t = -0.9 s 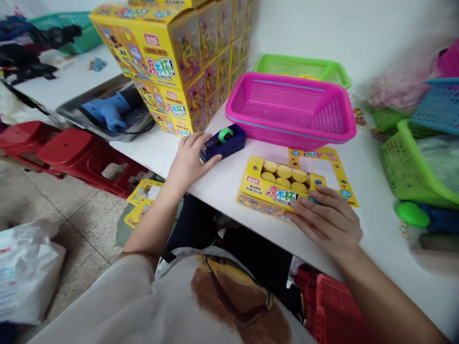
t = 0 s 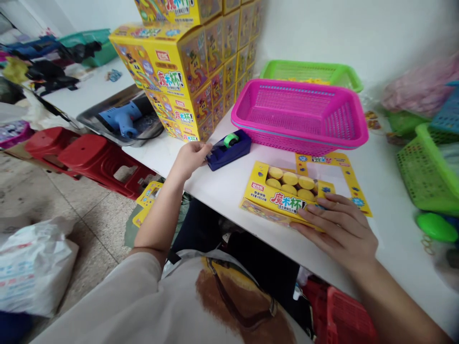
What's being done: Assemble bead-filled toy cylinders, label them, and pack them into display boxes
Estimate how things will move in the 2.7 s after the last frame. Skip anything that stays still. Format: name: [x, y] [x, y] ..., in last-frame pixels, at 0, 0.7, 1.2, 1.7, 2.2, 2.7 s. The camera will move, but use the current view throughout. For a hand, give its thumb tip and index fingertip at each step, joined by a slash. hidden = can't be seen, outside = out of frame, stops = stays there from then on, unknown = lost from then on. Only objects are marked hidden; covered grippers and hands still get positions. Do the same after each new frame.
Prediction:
strip of clear tape: [213, 147] [204, 157] [258, 214] [270, 215] [273, 217] hidden
left hand: [215, 146]/[210, 152] [207, 155]/[202, 161] [258, 220]/[249, 213] [282, 225]/[245, 211] [287, 218]/[244, 214] [283, 216]/[247, 211]
right hand: [297, 218]/[300, 210] [297, 218]/[304, 211] [277, 220]/[274, 210] [285, 218]/[283, 218] [287, 208]/[288, 210] [286, 210]/[283, 207]

